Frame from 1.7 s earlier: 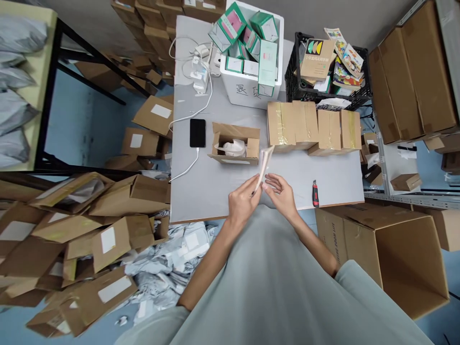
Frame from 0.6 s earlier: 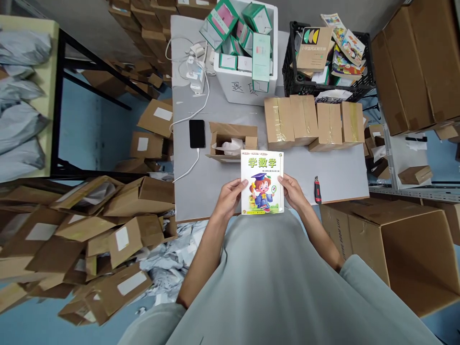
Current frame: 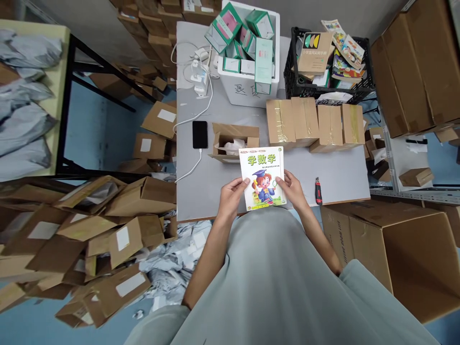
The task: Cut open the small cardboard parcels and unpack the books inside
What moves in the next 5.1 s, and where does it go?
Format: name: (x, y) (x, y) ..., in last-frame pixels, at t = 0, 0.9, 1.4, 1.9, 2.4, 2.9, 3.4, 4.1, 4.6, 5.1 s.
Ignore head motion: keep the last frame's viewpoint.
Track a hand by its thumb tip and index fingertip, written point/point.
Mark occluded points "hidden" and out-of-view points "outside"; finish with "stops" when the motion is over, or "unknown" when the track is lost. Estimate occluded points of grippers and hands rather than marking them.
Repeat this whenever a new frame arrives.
children's math book with cartoon cover: (262, 178) (269, 179) (260, 177) (267, 181) (273, 193) (289, 171) (303, 153) (317, 84) (315, 55) (315, 55)
left hand: (251, 178)/(251, 178) (247, 179)/(250, 173) (251, 181)/(249, 174) (256, 182)/(247, 171) (267, 189)/(263, 186) (290, 169)/(284, 164) (309, 152)/(299, 150) (325, 95)/(314, 86) (272, 144)/(265, 141) (201, 147)/(193, 144)
right hand: (276, 177)/(277, 170) (278, 182)/(273, 186) (262, 195)/(265, 181) (275, 189)/(273, 184) (292, 189)/(288, 185) (314, 175)/(306, 177) (332, 157)/(322, 151) (352, 101)/(345, 96) (308, 140)/(303, 139) (264, 148)/(263, 147)

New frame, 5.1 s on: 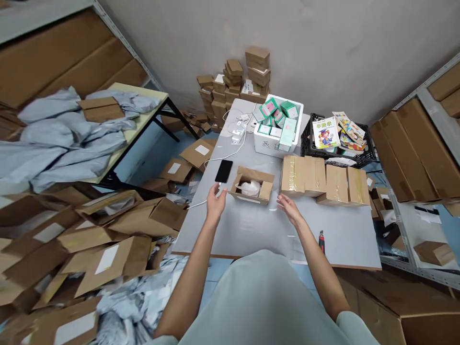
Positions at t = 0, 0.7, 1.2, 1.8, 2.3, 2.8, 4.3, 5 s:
open cardboard box with white wrapping: (252, 186) (233, 214) (132, 223) outside hidden hidden hidden hidden
left hand: (228, 186)/(221, 182) (213, 227)/(217, 220) (71, 268)/(77, 250) (17, 320)/(24, 314) (200, 217)/(202, 211) (221, 189)/(211, 181) (223, 188)/(210, 180) (227, 175)/(219, 167)
right hand: (278, 195)/(277, 193) (242, 231)/(253, 218) (154, 240)/(177, 213) (123, 270)/(135, 254) (233, 227)/(234, 225) (246, 202)/(256, 195) stops

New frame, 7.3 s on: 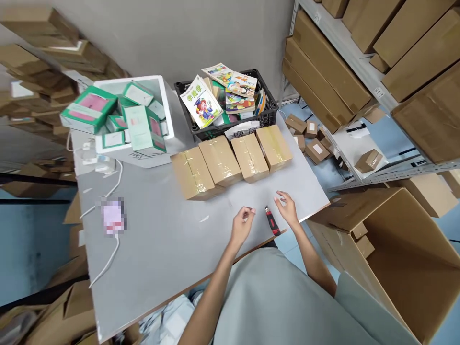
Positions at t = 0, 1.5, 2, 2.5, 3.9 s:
red and black utility knife: (272, 221) (272, 221) (272, 221) hidden (239, 228)
small taped parcel with white labels: (274, 147) (284, 159) (283, 196) (240, 239) (175, 260)
left hand: (252, 210)/(250, 217) (225, 252)/(232, 245) (170, 294)/(180, 284) (145, 289)/(155, 281) (165, 271)/(156, 254)
right hand: (276, 198)/(275, 192) (279, 173)/(297, 168) (275, 204)/(298, 202) (247, 263)/(267, 242) (238, 225)/(243, 226)

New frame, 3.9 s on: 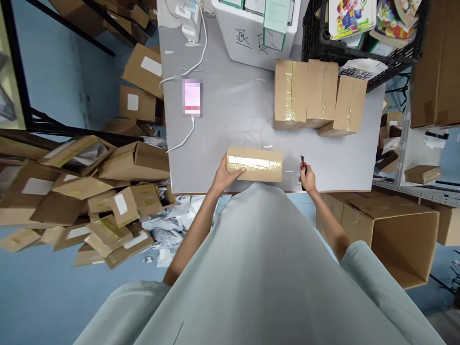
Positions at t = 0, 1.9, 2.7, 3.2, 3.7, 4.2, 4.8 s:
red and black utility knife: (303, 169) (274, 160) (306, 176) stops
small taped parcel with white labels: (254, 165) (246, 168) (256, 166) (259, 156) (259, 156) (257, 161) (257, 155)
left hand: (245, 169)/(233, 151) (246, 173)/(234, 152) (245, 168)/(239, 159) (244, 169)/(232, 151) (253, 177)/(243, 160) (235, 165)/(231, 158) (235, 158)/(235, 154)
right hand: (302, 166)/(300, 169) (275, 160)/(279, 161) (291, 166)/(289, 162) (282, 162)/(286, 148) (275, 171)/(279, 158) (280, 165)/(283, 157) (283, 158)/(279, 156)

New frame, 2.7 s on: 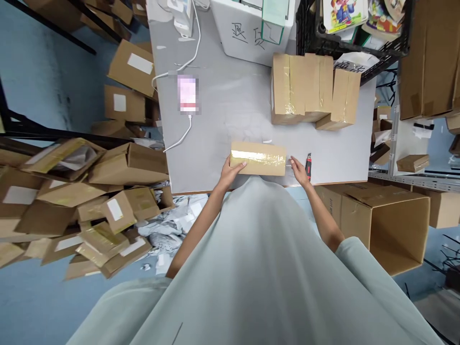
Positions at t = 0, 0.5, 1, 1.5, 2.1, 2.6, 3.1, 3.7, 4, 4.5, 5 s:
small taped parcel with white labels: (258, 159) (260, 149) (259, 150) (258, 155) (259, 148) (258, 155) (256, 162) (255, 158) (256, 151) (254, 157) (260, 146)
left hand: (246, 163)/(239, 155) (246, 164)/(232, 147) (254, 171)/(243, 156) (237, 160)/(232, 153) (236, 153)/(235, 150) (246, 173)/(233, 155) (233, 157)/(230, 155) (232, 165)/(231, 164) (235, 169)/(232, 164) (227, 157)/(228, 158) unknown
right hand: (291, 159)/(289, 156) (283, 155)/(285, 142) (276, 164)/(278, 152) (282, 158)/(282, 151) (284, 151)/(278, 150) (272, 174)/(279, 152) (278, 159)/(278, 162) (271, 174)/(274, 160) (275, 165)/(280, 156) (279, 150)/(280, 153) (289, 138)/(286, 145)

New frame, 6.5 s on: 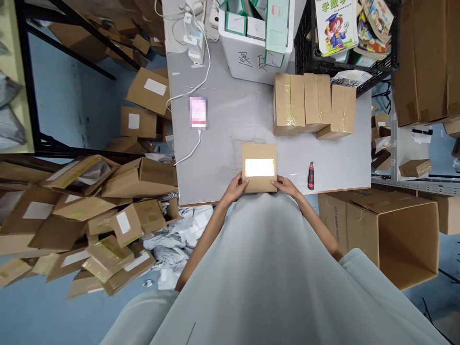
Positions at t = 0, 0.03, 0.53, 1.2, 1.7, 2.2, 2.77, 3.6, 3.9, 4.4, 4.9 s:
red and black utility knife: (311, 176) (311, 176) (311, 176) (311, 176) (311, 176) (311, 176) (311, 176) (280, 175) (278, 177) (277, 176) (297, 182)
small taped parcel with white labels: (259, 168) (259, 168) (258, 169) (268, 166) (268, 166) (268, 166) (267, 167) (259, 169) (257, 169) (251, 169) (276, 171)
small taped cardboard parcel: (290, 103) (290, 103) (290, 103) (289, 103) (302, 124) (315, 109) stops
small taped cardboard parcel: (317, 100) (317, 100) (317, 100) (320, 102) (332, 116) (343, 107) stops
small taped cardboard parcel: (342, 111) (342, 111) (342, 111) (348, 107) (357, 121) (367, 112) stops
left hand: (250, 178)/(248, 171) (250, 179)/(248, 172) (249, 156)/(248, 146) (285, 110)/(274, 107) (301, 132)/(288, 131) (314, 117)/(304, 115) (281, 160)/(266, 146) (273, 185)/(253, 165) (267, 183)/(249, 164) (258, 176)/(238, 162) (266, 169)/(262, 161)
right hand: (269, 181)/(267, 180) (268, 181)/(267, 180) (292, 171)/(293, 166) (335, 121)/(345, 120) (342, 137)/(348, 133) (355, 123)/(361, 122) (319, 173)/(321, 172) (279, 168)/(280, 171) (278, 170)/(277, 173) (276, 170)/(275, 171) (294, 176)/(294, 175)

